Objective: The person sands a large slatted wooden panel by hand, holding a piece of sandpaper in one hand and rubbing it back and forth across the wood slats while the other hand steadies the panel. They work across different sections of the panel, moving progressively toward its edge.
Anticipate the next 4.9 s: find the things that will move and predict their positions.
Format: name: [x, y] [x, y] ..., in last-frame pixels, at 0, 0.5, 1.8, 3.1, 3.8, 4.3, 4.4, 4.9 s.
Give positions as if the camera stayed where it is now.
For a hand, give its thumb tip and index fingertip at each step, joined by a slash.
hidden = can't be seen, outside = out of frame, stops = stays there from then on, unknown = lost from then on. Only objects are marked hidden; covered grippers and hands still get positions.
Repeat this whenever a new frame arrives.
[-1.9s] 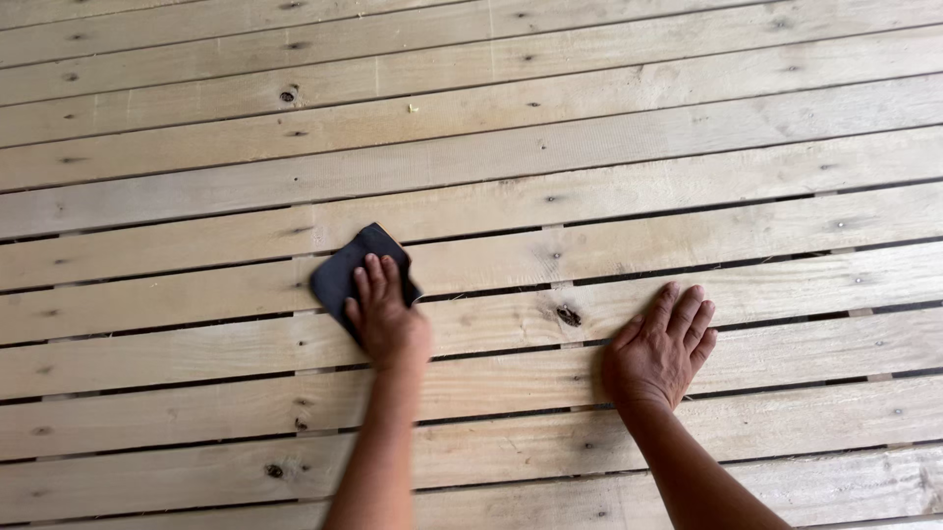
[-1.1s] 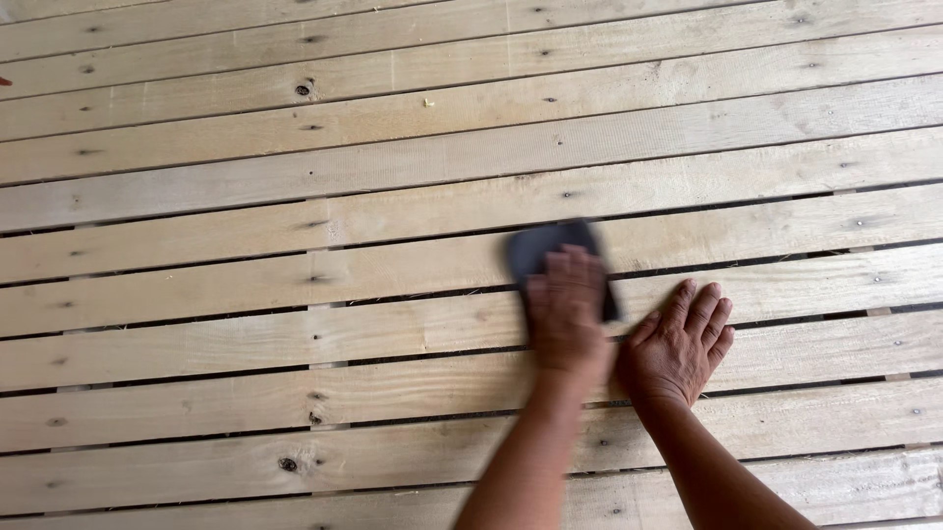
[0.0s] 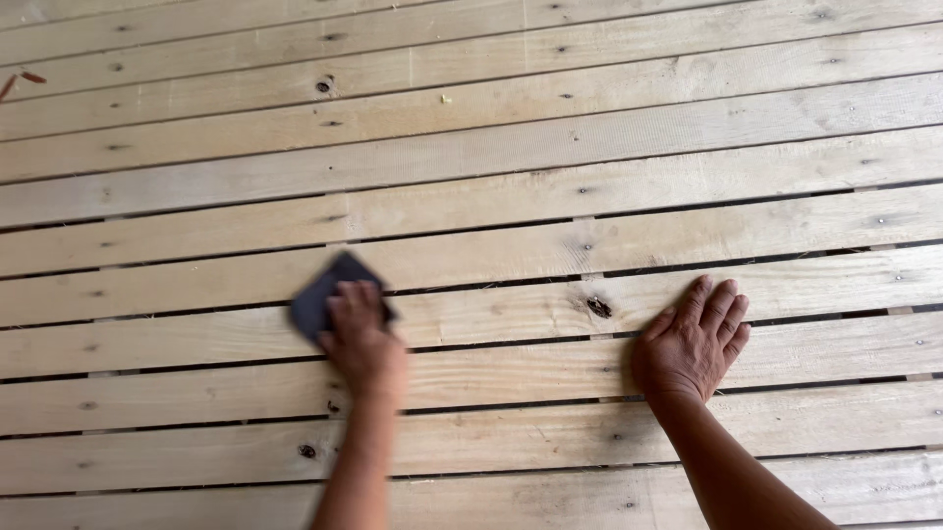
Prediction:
dark sandpaper sheet: [340, 300] [379, 338] [492, 336] [461, 368] [514, 319] [370, 338] [482, 330] [343, 342]
left hand: [384, 322]/[369, 274] [420, 372]/[422, 318] [519, 370]/[517, 312] [477, 397]/[489, 334] [540, 354]/[543, 293] [401, 367]/[391, 312] [502, 353]/[516, 304] [389, 362]/[368, 316]
right hand: [669, 306]/[712, 275] [674, 303]/[715, 271] [618, 351]/[663, 315] stops

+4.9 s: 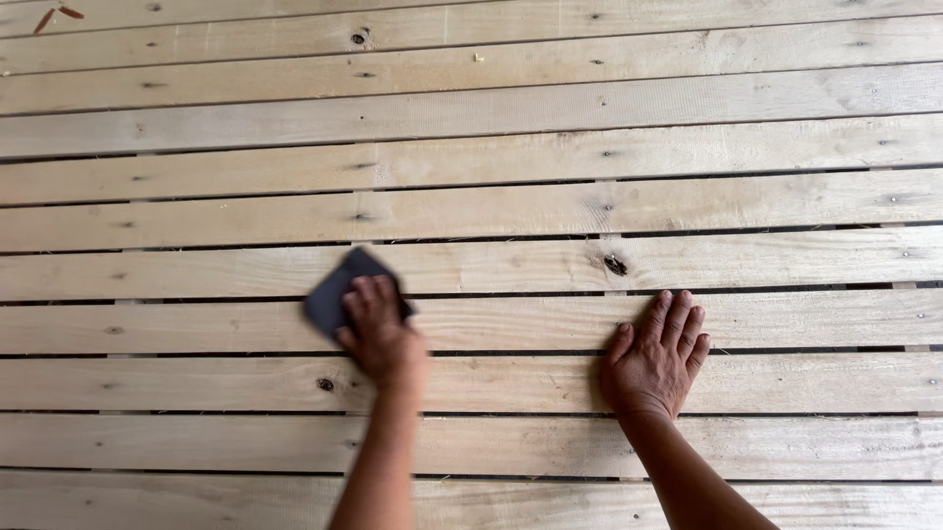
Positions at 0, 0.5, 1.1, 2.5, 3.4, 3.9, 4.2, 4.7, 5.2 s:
dark sandpaper sheet: [357, 299] [339, 273] [365, 261] [560, 264] [476, 259] [565, 258] [484, 261] [373, 263] [430, 245]
left hand: [400, 323]/[383, 276] [378, 284]/[374, 253] [385, 302]/[394, 287] [561, 297]/[574, 293] [476, 301]/[490, 290] [553, 300]/[573, 281] [481, 302]/[502, 281] [393, 299]/[401, 281] [436, 288]/[453, 269]

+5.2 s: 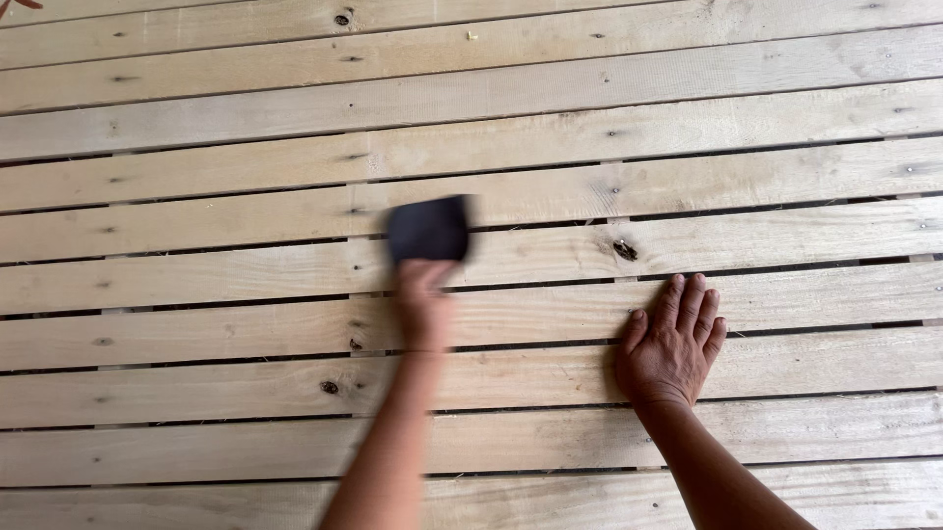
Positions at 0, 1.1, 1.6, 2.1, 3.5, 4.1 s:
dark sandpaper sheet: [429, 236] [480, 197] [578, 203] [499, 202] [338, 210] [340, 218]
left hand: [436, 280]/[454, 260] [474, 232]/[494, 223] [577, 246]/[589, 235] [493, 245]/[507, 233] [337, 245]/[353, 240] [336, 256]/[349, 250]
right hand: [640, 310]/[684, 274] [591, 284]/[648, 259] [591, 293]/[650, 266] [590, 289]/[649, 264] [435, 283]/[494, 265] [446, 286]/[506, 268]

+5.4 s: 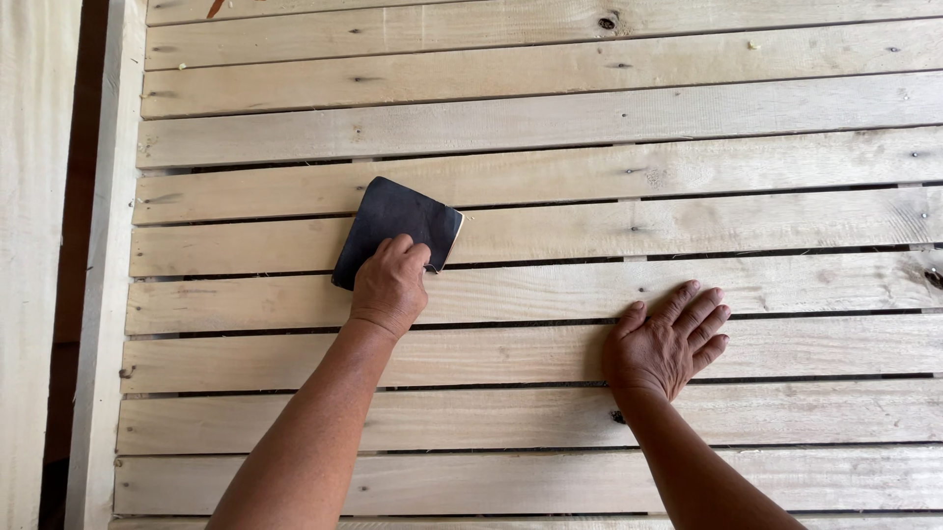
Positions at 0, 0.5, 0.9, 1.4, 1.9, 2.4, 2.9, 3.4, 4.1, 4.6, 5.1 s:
dark sandpaper sheet: [396, 236] [444, 241] [447, 240] [392, 237] [484, 232] [474, 233] [436, 237] [385, 238] [439, 235] [382, 237] [371, 238]
left hand: [412, 267]/[415, 268] [464, 273]/[475, 274] [462, 267]/[472, 270] [411, 273]/[422, 278] [498, 266]/[505, 277] [492, 270]/[497, 277] [459, 269]/[470, 272] [405, 272]/[416, 277] [465, 271]/[476, 271] [392, 276]/[400, 279] [388, 272]/[404, 272]

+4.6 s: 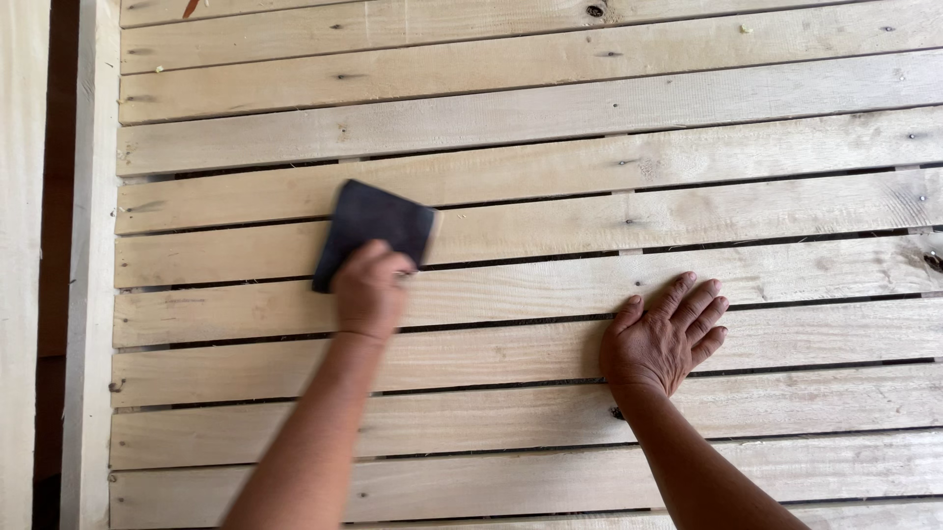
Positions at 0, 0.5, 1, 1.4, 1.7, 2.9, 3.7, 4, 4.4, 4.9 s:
dark sandpaper sheet: [374, 237] [363, 239] [405, 237] [567, 219] [441, 230] [304, 231] [259, 243] [294, 241] [352, 235] [258, 239]
left hand: [386, 276]/[395, 279] [382, 272]/[398, 272] [429, 266]/[440, 271] [588, 250]/[591, 257] [464, 264]/[481, 263] [319, 271]/[340, 264] [299, 278]/[304, 275] [321, 280]/[327, 279] [377, 279]/[388, 276] [274, 284]/[289, 279]
right hand: [636, 295]/[697, 273] [637, 294]/[696, 272] [635, 295]/[697, 273] [635, 295]/[696, 274] [632, 294]/[695, 272] [658, 283]/[717, 258] [482, 294]/[534, 262] [490, 297]/[540, 265] stops

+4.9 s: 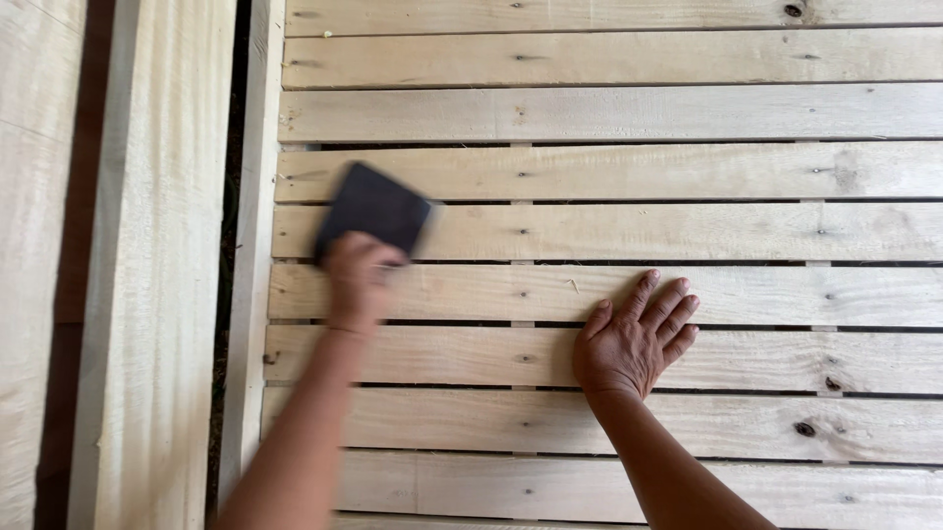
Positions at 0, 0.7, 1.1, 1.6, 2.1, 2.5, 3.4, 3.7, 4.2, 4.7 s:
dark sandpaper sheet: [374, 218] [417, 222] [351, 273] [355, 272] [406, 272] [475, 273] [332, 272] [327, 274] [346, 276] [349, 275]
left hand: [383, 265]/[402, 262] [418, 276]/[446, 266] [350, 334]/[372, 318] [361, 322]/[382, 315] [412, 320]/[426, 320] [479, 321]/[487, 325] [339, 323]/[358, 317] [354, 320]/[361, 325] [360, 319]/[376, 319] [374, 314]/[373, 311]

